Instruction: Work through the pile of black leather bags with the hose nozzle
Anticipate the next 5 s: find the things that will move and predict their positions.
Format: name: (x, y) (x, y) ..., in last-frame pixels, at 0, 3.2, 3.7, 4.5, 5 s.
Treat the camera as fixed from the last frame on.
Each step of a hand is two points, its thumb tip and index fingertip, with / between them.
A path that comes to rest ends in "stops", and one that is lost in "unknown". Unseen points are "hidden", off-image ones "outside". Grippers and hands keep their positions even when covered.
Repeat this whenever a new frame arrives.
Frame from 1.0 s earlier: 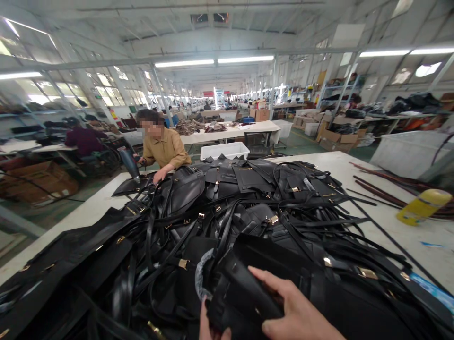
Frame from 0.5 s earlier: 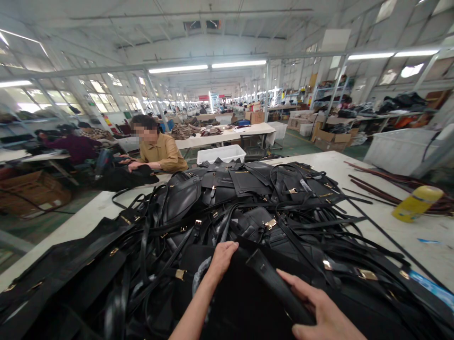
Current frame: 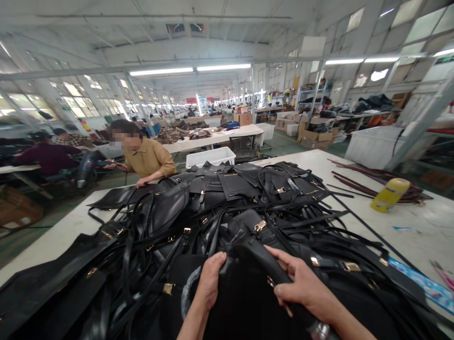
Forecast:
black hose nozzle: (264, 263) (328, 310) (314, 323) outside outside
black leather bag with gold zipper: (241, 297) (224, 281) (225, 295) (225, 316) (223, 311)
left hand: (228, 255)/(228, 263) (273, 288)/(277, 287) (273, 294)/(281, 294) outside outside
right hand: (281, 298)/(263, 249) outside/(319, 296) outside/(309, 308) outside outside

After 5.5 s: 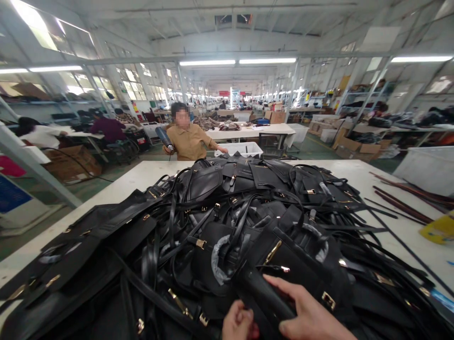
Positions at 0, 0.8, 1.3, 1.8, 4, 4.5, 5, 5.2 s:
black hose nozzle: (266, 295) (267, 307) (281, 289) (312, 253) (329, 249) (349, 293) outside (364, 329)
black leather bag with gold zipper: (265, 270) (288, 280) (295, 273) hidden hidden (280, 266) stops
right hand: (290, 338)/(260, 279) outside/(264, 294) (296, 330)/(271, 270) (319, 274)/(306, 239) (330, 262)/(325, 232) unknown

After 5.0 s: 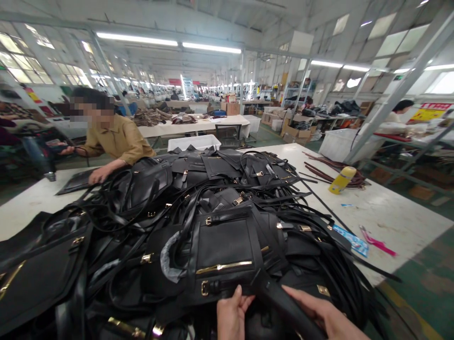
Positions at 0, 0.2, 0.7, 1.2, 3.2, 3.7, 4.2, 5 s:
black hose nozzle: (285, 304) (278, 279) (276, 281) (244, 260) (234, 235) (231, 228) (309, 227) (287, 274)
black leather bag with gold zipper: (226, 250) (227, 251) (228, 254) (238, 243) (240, 265) (216, 255) (184, 242) (227, 245)
left hand: (241, 285)/(242, 283) (244, 286)/(243, 283) (233, 287)/(234, 286) (234, 286)/(231, 279) (201, 248)/(204, 245) unknown
right hand: outside/(277, 291) (296, 314)/(274, 261) (294, 318)/(270, 269) (260, 286)/(243, 245) (243, 248)/(230, 224) (238, 244)/(230, 214) (308, 244)/(308, 214) (294, 302)/(283, 265)

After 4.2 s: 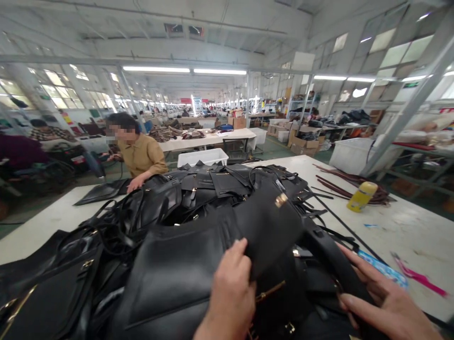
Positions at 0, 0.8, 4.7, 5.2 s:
black hose nozzle: (337, 264) (314, 322) hidden hidden
black leather bag with gold zipper: (195, 279) (238, 277) (236, 260) (187, 262)
left hand: (246, 281)/(252, 271) (254, 291)/(262, 261) (267, 260)/(257, 246) (172, 204)/(171, 207)
right hand: (339, 289)/(334, 247) outside/(308, 309) unknown

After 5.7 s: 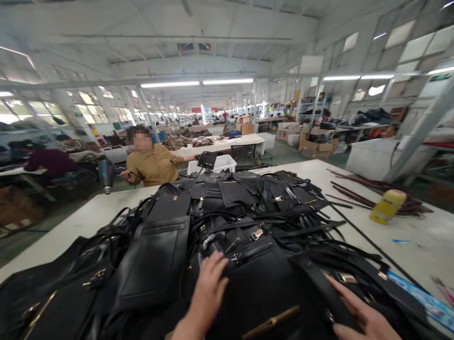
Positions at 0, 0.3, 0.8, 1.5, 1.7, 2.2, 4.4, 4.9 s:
black hose nozzle: (321, 288) (290, 263) (281, 249) (314, 295) (322, 283) (304, 298) (299, 274) (399, 326)
black leather bag with gold zipper: (262, 293) (262, 293) (262, 293) (262, 293) (262, 293) (248, 279) hidden (238, 289)
left hand: (222, 276)/(229, 260) (271, 315)/(269, 282) (267, 312)/(270, 281) (258, 277)/(257, 256) (259, 281)/(257, 258) (207, 324)/(210, 325) unknown
right hand: (335, 322)/(320, 278) (290, 272)/(279, 243) (281, 257)/(273, 238) (326, 320)/(306, 272) (327, 308)/(315, 265) (314, 328)/(299, 275) (310, 312)/(299, 255) outside/(403, 313)

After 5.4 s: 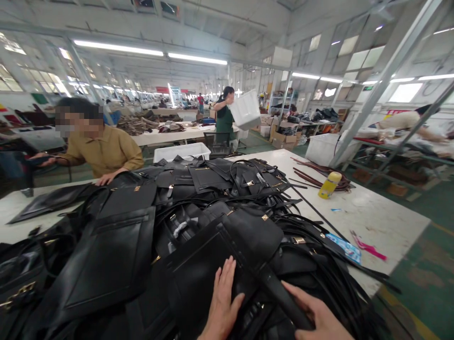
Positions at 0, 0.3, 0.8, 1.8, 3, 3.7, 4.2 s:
black hose nozzle: (285, 298) (263, 293) (229, 234) (231, 224) (236, 242) (199, 312) (182, 331)
black leather bag with gold zipper: (206, 274) (206, 274) (206, 274) (206, 274) (215, 260) (212, 288) (210, 294)
left hand: (238, 296)/(236, 264) (235, 300)/(230, 264) (232, 305)/(227, 271) unknown
right hand: (300, 339)/(276, 282) (280, 326)/(256, 278) (224, 235)/(224, 228) (230, 232)/(229, 217) (245, 260)/(232, 232) outside/(194, 299) outside/(178, 315)

